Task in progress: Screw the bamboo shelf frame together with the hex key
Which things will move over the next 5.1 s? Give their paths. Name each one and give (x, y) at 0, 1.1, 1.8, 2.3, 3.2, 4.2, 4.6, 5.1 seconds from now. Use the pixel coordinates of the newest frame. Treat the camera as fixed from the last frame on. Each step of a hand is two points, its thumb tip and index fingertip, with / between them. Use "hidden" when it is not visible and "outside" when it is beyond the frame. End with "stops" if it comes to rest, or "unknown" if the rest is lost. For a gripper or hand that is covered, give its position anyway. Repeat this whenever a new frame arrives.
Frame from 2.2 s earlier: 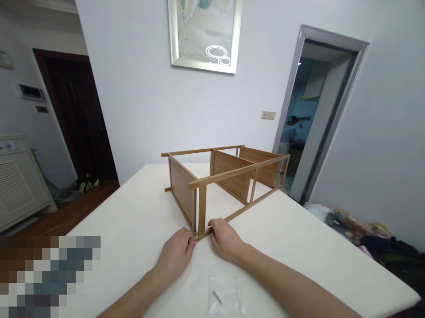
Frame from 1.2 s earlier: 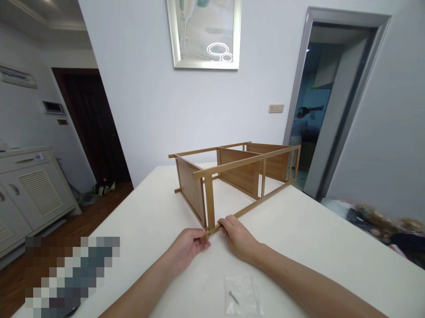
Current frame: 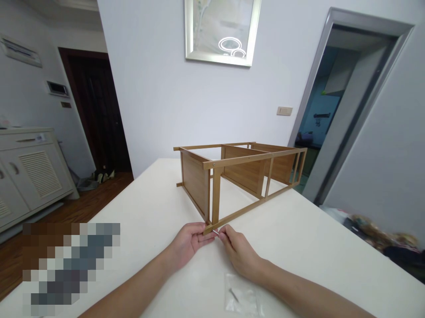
left hand: (207, 227)/(214, 225) (209, 229)/(211, 227) (211, 231)/(211, 231) (208, 229)/(211, 225) (208, 228)/(211, 226) (203, 219)/(209, 225) stops
right hand: (221, 232)/(221, 241) (217, 234)/(220, 241) (214, 229)/(218, 239) (215, 243)/(218, 234) (227, 247)/(226, 257) (220, 247)/(219, 237) (222, 245)/(219, 235) (216, 247)/(217, 237)

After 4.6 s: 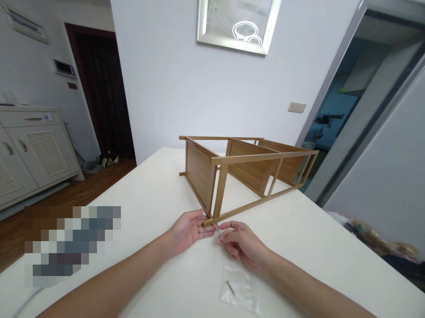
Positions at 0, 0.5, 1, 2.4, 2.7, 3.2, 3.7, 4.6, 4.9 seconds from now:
left hand: (205, 210)/(211, 217) (205, 212)/(211, 217) (205, 212)/(213, 218) (206, 213)/(213, 217) (208, 218)/(215, 217) stops
right hand: (223, 238)/(220, 227) (216, 239)/(218, 230) (219, 240)/(222, 237) (221, 238)/(225, 234) (223, 239)/(229, 245) (224, 239)/(229, 246) (223, 237)/(229, 245) (221, 236)/(223, 244) (221, 235)/(223, 244)

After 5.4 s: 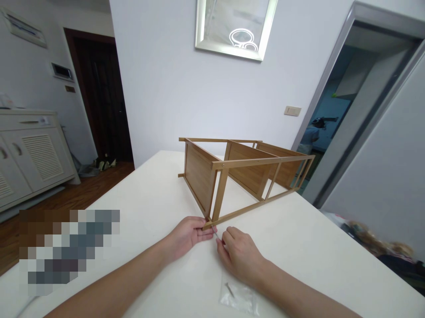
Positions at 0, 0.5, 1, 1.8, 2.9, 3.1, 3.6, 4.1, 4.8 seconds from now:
small metal hex key: (216, 235) (215, 235) (215, 235) (215, 239) (212, 235) (246, 198) (255, 196) (252, 204) (252, 217)
left hand: (208, 223)/(212, 222) (208, 223)/(212, 222) (208, 223)/(211, 222) (214, 231)/(206, 227) (196, 228)/(199, 226) (194, 228)/(198, 226) (191, 228)/(196, 226) (178, 219)/(183, 215) (164, 224)/(172, 219)
right hand: (220, 239)/(224, 246) (219, 239)/(221, 247) (219, 238)/(221, 247) (220, 244)/(222, 250) (223, 239)/(223, 244) (252, 203)/(249, 207) (260, 195)/(259, 201) (255, 203)/(257, 211) (256, 214)/(258, 223)

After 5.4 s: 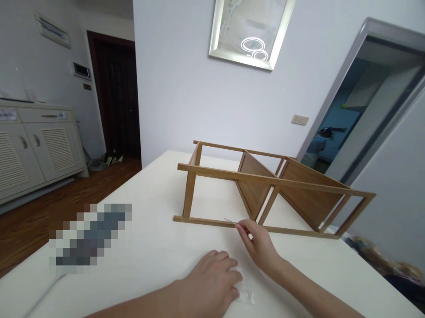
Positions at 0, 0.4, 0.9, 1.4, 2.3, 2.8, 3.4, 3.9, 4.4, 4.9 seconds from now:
small metal hex key: (230, 222) (200, 216) (211, 221) (208, 227) (199, 226) (193, 223) (188, 223) (182, 223) stops
clear plastic bag with screw: (246, 292) (246, 292) (222, 273) (186, 251) (138, 221) (143, 219) stops
left hand: (239, 295)/(242, 289) (199, 218)/(203, 217) (226, 307)/(234, 287) (165, 233)/(155, 218) (165, 223)/(163, 215) (201, 223)/(197, 229) (184, 227)/(186, 230) (179, 224)/(183, 212) (180, 224)/(185, 216) (180, 223)/(185, 217)
right hand: (239, 226)/(238, 232) (212, 216)/(202, 217) (217, 219)/(210, 220) (218, 224)/(206, 224) (205, 222)/(195, 224) (200, 224)/(191, 222) (199, 225)/(191, 224) (191, 225)/(187, 227) (191, 223)/(186, 226) (190, 223)/(184, 225)

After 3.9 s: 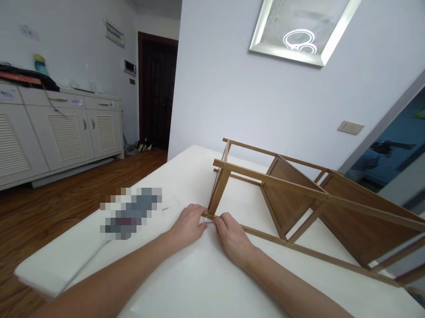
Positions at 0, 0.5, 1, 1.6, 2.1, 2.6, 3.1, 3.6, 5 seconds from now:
left hand: (204, 220)/(208, 209) (204, 220)/(209, 213) (204, 220)/(209, 214) (205, 220)/(210, 214) (203, 219)/(209, 213) (203, 218)/(208, 211) (204, 218)/(208, 213) (205, 218)/(207, 218) (206, 218)/(209, 217)
right hand: (217, 225)/(213, 226) (216, 222)/(211, 224) (216, 222)/(209, 223) (215, 222)/(210, 226) (213, 221)/(207, 223) (211, 217)/(212, 214) (214, 216)/(214, 217) (217, 214)/(214, 219) (218, 215)/(214, 220)

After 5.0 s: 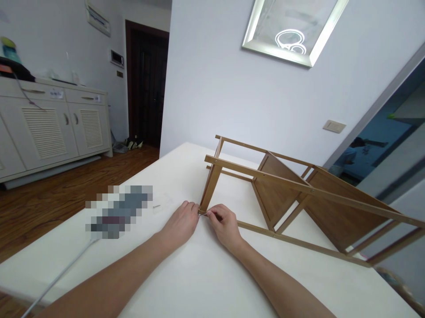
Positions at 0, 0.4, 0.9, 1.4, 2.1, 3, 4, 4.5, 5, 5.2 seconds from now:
small metal hex key: (204, 215) (202, 214) (203, 216) (200, 221) (228, 169) (223, 166) (223, 166) (224, 166) (221, 169) (246, 167)
left hand: (198, 214)/(201, 213) (196, 214)/(200, 213) (198, 214)/(201, 219) (193, 222)/(197, 227) (216, 170)/(214, 150) (215, 164)/(212, 154) (217, 161)/(212, 155) (217, 162)/(211, 155) (219, 182)/(209, 171) (212, 188)/(211, 175)
right hand: (210, 211)/(206, 216) (210, 210)/(205, 216) (210, 211)/(206, 218) (207, 222)/(203, 224) (240, 167)/(232, 171) (232, 162)/(226, 168) (233, 164)/(226, 165) (233, 165)/(226, 166) (233, 165)/(225, 170) (259, 169)/(250, 170)

